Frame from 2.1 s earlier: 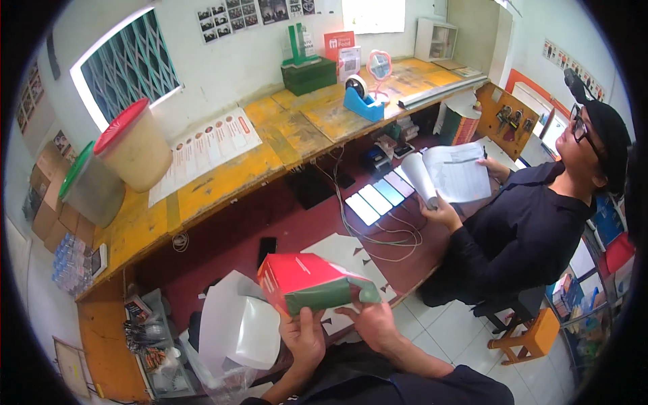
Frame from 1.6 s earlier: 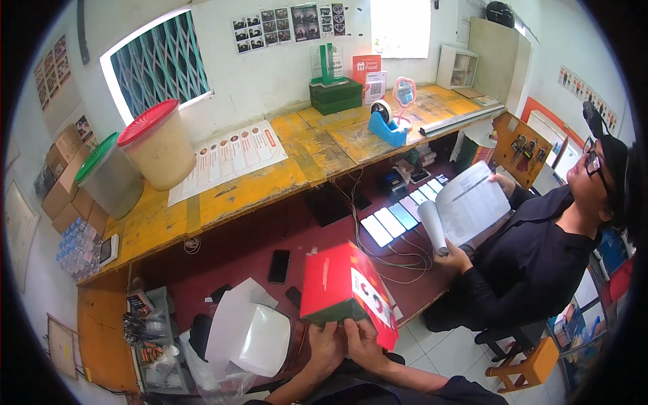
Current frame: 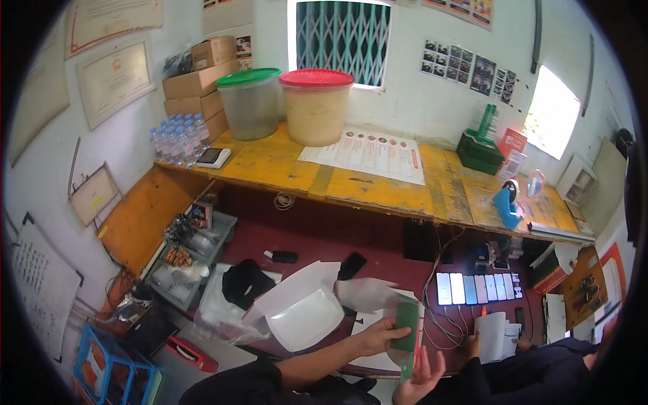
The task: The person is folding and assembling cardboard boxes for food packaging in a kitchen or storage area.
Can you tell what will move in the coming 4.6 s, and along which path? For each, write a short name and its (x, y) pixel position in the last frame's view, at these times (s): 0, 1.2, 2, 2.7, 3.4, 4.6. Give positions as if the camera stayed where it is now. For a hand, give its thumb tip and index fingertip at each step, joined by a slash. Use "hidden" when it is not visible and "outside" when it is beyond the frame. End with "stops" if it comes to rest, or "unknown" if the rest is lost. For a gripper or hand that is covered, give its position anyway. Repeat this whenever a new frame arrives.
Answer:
red and green cardboard food box: (390, 319) (416, 324) (400, 334) (367, 335) (414, 330) (310, 311)
left hand: (406, 330)/(418, 326) (379, 322)/(388, 319) (383, 331)/(387, 336) (389, 338)/(387, 332) (284, 351)/(290, 345) (270, 346)/(269, 341)
right hand: (411, 368)/(432, 352) (412, 346)/(409, 341) (395, 348)/(392, 348) (395, 365)/(427, 352) (421, 336)/(425, 320) (325, 311)/(331, 302)

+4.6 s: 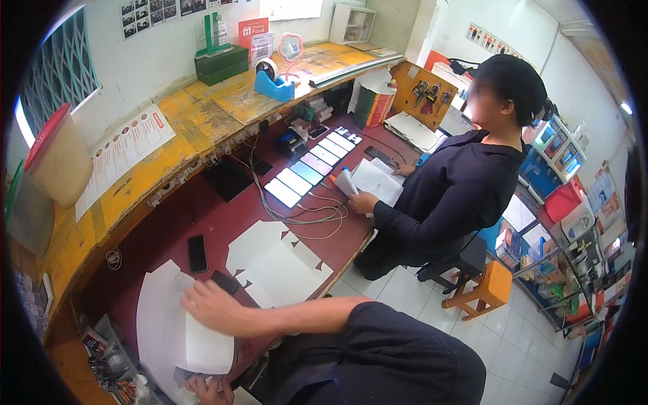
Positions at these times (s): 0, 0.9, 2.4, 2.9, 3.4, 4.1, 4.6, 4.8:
red and green cardboard food box: (277, 263) (277, 263) (277, 263) (280, 255) (322, 233) (331, 279) (332, 196) (310, 190)
left hand: (222, 376)/(216, 374) (186, 377)/(181, 370) (246, 381)/(248, 379) (263, 334)/(251, 327) (282, 287)/(282, 285) (325, 314)/(325, 310) (354, 329)/(368, 308) (333, 291)/(323, 271)
right hand: (204, 314)/(198, 303) (196, 378)/(193, 365) (294, 309)/(278, 295) (280, 289)/(279, 286) (323, 267)/(324, 258) (337, 306)/(342, 301) (350, 240)/(344, 238) (306, 252)/(307, 254)

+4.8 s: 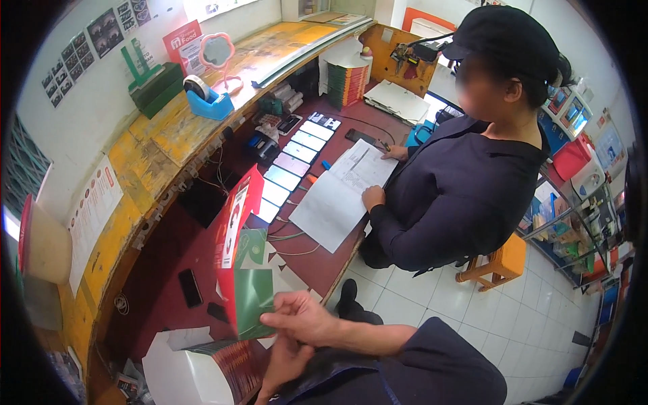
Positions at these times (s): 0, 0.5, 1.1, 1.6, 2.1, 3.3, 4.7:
red and green cardboard food box: (246, 258) (235, 298) (266, 293) (269, 277) (285, 289) (265, 300) (297, 264)
left hand: (310, 339)/(299, 315) (217, 338)/(198, 323) (239, 327)/(246, 305) (250, 315)/(264, 296) (281, 328)/(252, 309) (260, 297)/(250, 282) (255, 297)/(267, 286)
right hand: (266, 316)/(267, 318) (282, 298)/(256, 289) (273, 322)/(270, 312) (266, 310)/(266, 301) (271, 331)/(268, 320) (310, 298)/(318, 274) (300, 296)/(297, 285)

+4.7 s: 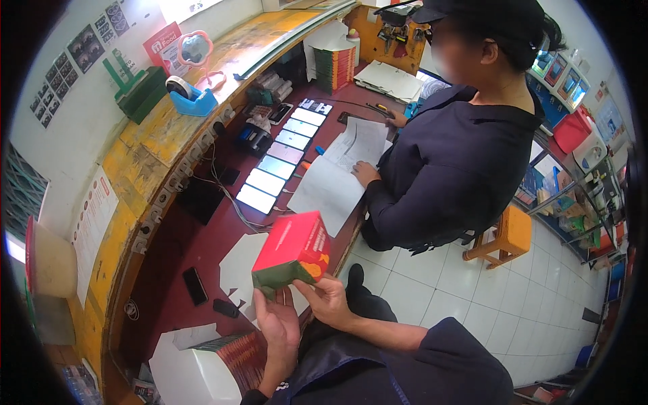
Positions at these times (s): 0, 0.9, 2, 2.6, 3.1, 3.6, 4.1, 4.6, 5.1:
red and green cardboard food box: (292, 253) (253, 301) (197, 377) (196, 380) (189, 385) (199, 373) stops
stack of nested folded boxes: (235, 362) (235, 362) (235, 362) (223, 364) (214, 363) (222, 354) (230, 365) (229, 367) (233, 362)
left hand: (253, 291)/(264, 278) (264, 293)/(267, 292) outside (253, 403)/(247, 402) outside (231, 402)/(226, 403) outside (230, 398)/(223, 403) (260, 377)/(256, 380)
right hand: (297, 287)/(293, 275) (290, 304)/(283, 286) (194, 345)/(192, 343) outside/(240, 400) outside/(220, 402) (237, 403)/(233, 396) (194, 341)/(189, 333) (191, 338)/(194, 327) (302, 313)/(280, 295)

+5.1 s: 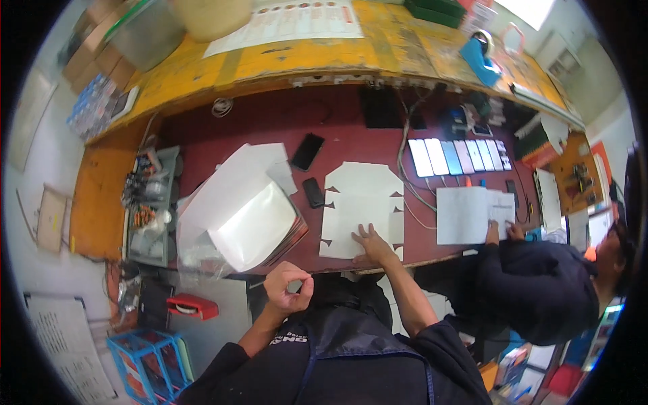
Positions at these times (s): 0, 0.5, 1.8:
flat die-cut cardboard box blank: (362, 210) (386, 196) (382, 275)
left hand: (309, 276)/(305, 276) (332, 263)/(331, 255) (374, 279)/(380, 270)
right hand: (355, 261)/(356, 232) (393, 224)/(391, 216) (391, 294)/(398, 284)

